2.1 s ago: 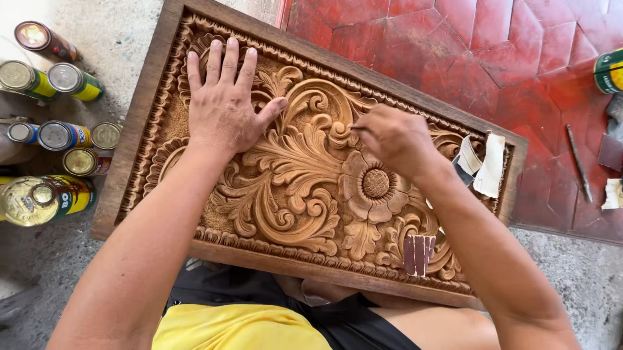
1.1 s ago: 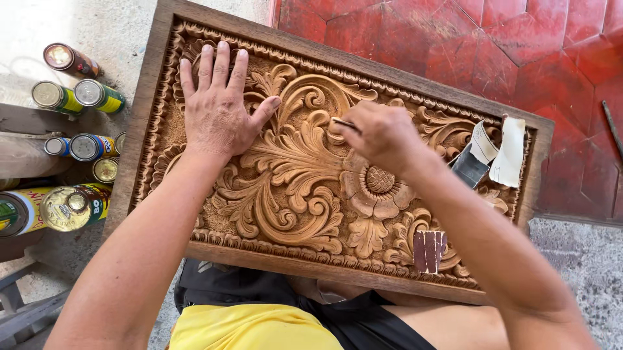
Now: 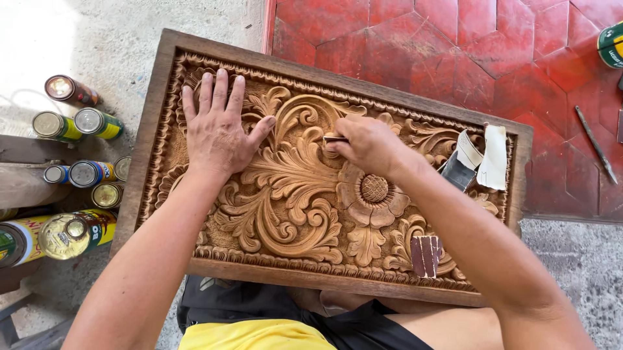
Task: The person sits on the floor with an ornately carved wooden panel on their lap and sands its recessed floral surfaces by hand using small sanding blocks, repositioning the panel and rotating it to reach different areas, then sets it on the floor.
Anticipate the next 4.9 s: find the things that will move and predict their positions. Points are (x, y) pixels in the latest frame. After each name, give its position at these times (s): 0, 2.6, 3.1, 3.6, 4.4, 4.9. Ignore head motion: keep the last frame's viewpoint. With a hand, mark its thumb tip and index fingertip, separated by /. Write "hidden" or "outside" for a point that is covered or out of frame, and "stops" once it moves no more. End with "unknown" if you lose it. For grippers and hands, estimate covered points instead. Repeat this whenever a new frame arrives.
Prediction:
carved wooden panel: (321, 175) (451, 227) (440, 172) (351, 146) (344, 204) (385, 208)
small folded brown sandpaper: (335, 139) (385, 127) (385, 127) (385, 127) (385, 127) (408, 169)
right hand: (327, 142)/(339, 134) outside (457, 332)/(455, 322) (453, 313)/(453, 305) outside (416, 199)/(429, 187)

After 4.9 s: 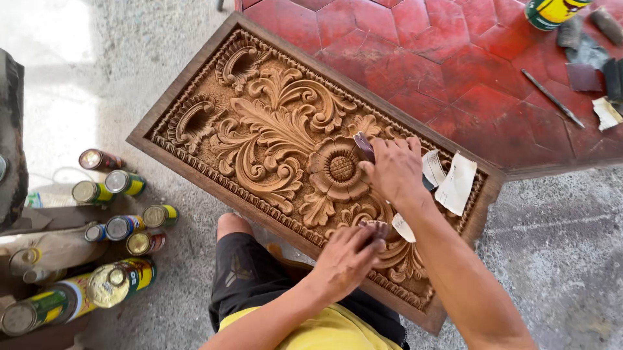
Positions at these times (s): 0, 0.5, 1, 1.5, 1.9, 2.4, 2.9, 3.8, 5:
carved wooden panel: (311, 158) (311, 158) (311, 158) (311, 158) (311, 158) (311, 158) (311, 158) (311, 158) (320, 146)
small folded brown sandpaper: (364, 147) (361, 256) (356, 281) (348, 261) (340, 254) (354, 254) (366, 261) (364, 274) (339, 163)
left hand: (378, 261)/(385, 239) (348, 265)/(352, 245) (340, 298)/(340, 283) (327, 280)/(330, 275) (322, 264)/(323, 258) (334, 259)/(335, 248) (244, 212)/(234, 202) (268, 203)/(250, 186) (227, 157)/(196, 155)
right hand: (363, 161)/(372, 149) (375, 264)/(374, 239) (349, 296)/(347, 291) (343, 286)/(338, 281) (336, 267)/(330, 263) (352, 261)/(346, 259) (356, 267)/(353, 266) (350, 279)/(350, 273) (316, 166)/(321, 165)

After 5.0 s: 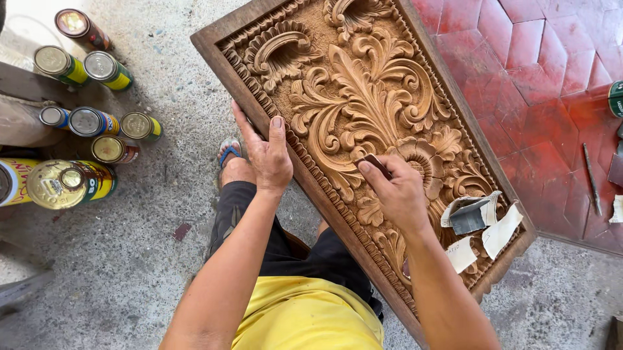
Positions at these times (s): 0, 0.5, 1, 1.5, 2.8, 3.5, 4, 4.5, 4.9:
carved wooden panel: (382, 151) (384, 154) (389, 155) (382, 165) (392, 164) (394, 160) stops
small folded brown sandpaper: (372, 164) (336, 145) (291, 190) (292, 143) (299, 141) (303, 139) (312, 139) stops
left hand: (275, 117)/(235, 97) (278, 117)/(236, 98) (291, 200)/(291, 185) (305, 150)/(296, 140) (309, 143)/(297, 138) (312, 145)/(300, 141) (316, 144)/(304, 141) (317, 144)/(305, 137) (323, 139)/(311, 137)
right hand: (364, 166)/(365, 165) (331, 149)/(339, 146) (298, 227)/(313, 190) (349, 117)/(383, 94) (354, 119)/(386, 93) (356, 119)/(388, 94) stops

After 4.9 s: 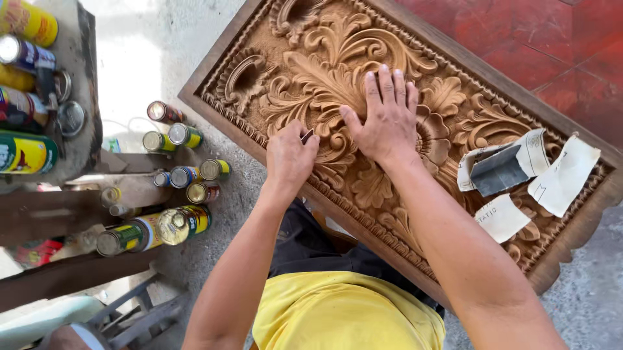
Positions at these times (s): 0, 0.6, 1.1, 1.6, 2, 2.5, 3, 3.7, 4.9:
carved wooden panel: (389, 128) (409, 129) (409, 133) (406, 130) (383, 123) (367, 124) (367, 117) (367, 119) (370, 123)
small folded brown sandpaper: (308, 136) (305, 142) (312, 141) (313, 146) (309, 155) (346, 127) (333, 129) (327, 140) (337, 137)
left hand: (317, 136)/(307, 138) (317, 133)/(307, 134) (318, 138)/(307, 140) (322, 138)/(311, 139) (320, 155)/(312, 148) (250, 121)/(233, 114) (262, 125)/(238, 120) (265, 130)/(244, 123) (267, 132)/(245, 125)
right hand: (340, 103)/(370, 62) (345, 103)/(376, 61) (349, 105)/(379, 65) (349, 104)/(378, 63) (342, 148)/(340, 146) (338, 135)/(345, 134) (324, 135)/(334, 133) (332, 142)/(337, 132) (321, 138)/(336, 140)

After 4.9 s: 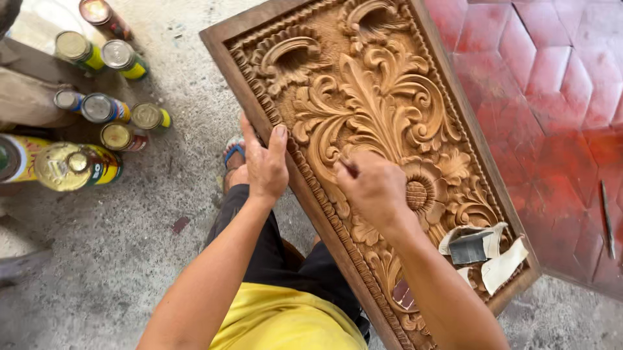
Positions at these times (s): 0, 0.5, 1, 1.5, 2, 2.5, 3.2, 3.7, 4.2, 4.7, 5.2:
carved wooden panel: (382, 167) (383, 167) (381, 165) (382, 163) (379, 165) (382, 164) (386, 165) (387, 174) (400, 142) (390, 147) (389, 154)
small folded brown sandpaper: (348, 166) (342, 154) (360, 165) (326, 156) (334, 155) (337, 153) (326, 164) (369, 304) (481, 236) (415, 211) (398, 200)
left hand: (279, 128)/(249, 105) (278, 127)/(249, 102) (270, 132)/(249, 107) (268, 136)/(247, 111) (268, 134)/(247, 111) (266, 135)/(245, 109) (267, 128)/(246, 106) (228, 14)/outside (190, 134)/(201, 152) (263, 191)/(245, 161) (290, 163)/(270, 125)
right hand: (331, 160)/(344, 168) (325, 158)/(335, 158) (349, 167)/(350, 156) (337, 167)/(333, 153) (339, 169)/(333, 157) (339, 164)/(330, 155) (329, 173)/(330, 161) (362, 294)/(371, 284) (471, 235)/(482, 229) (404, 208)/(403, 212) (391, 201)/(401, 206)

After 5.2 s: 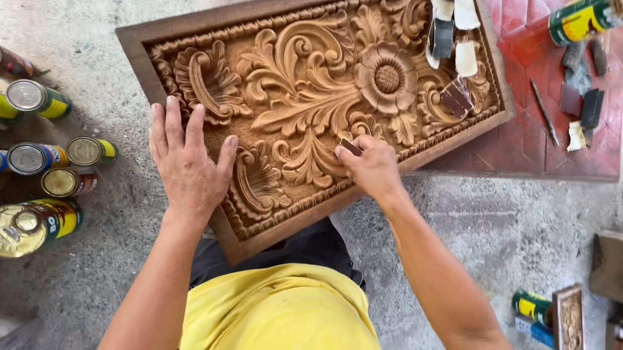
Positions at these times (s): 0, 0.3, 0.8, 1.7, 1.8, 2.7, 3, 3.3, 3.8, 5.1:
carved wooden panel: (326, 105) (327, 104) (332, 103) (337, 103) (338, 103) (334, 104) (335, 100) (340, 101) (352, 102) (337, 107)
small folded brown sandpaper: (349, 147) (349, 148) (360, 142) (344, 153) (351, 155) (347, 146) (405, 172) (393, 227) (367, 249) (394, 217)
left hand: (232, 141)/(198, 108) (232, 139)/(199, 107) (231, 137)/(201, 106) (227, 138)/(200, 108) (226, 138)/(199, 109) (226, 138)/(197, 108) (226, 136)/(200, 108) (207, 133)/(203, 112) (218, 187)/(202, 164) (221, 233)/(181, 208)
right hand: (343, 149)/(354, 152) (343, 152)/(351, 157) (342, 151)/(353, 151) (344, 158)/(355, 160) (345, 161)/(354, 155) (340, 150)/(350, 153) (392, 173)/(394, 172) (384, 224)/(386, 220) (360, 247)/(362, 242) (382, 216)/(387, 212)

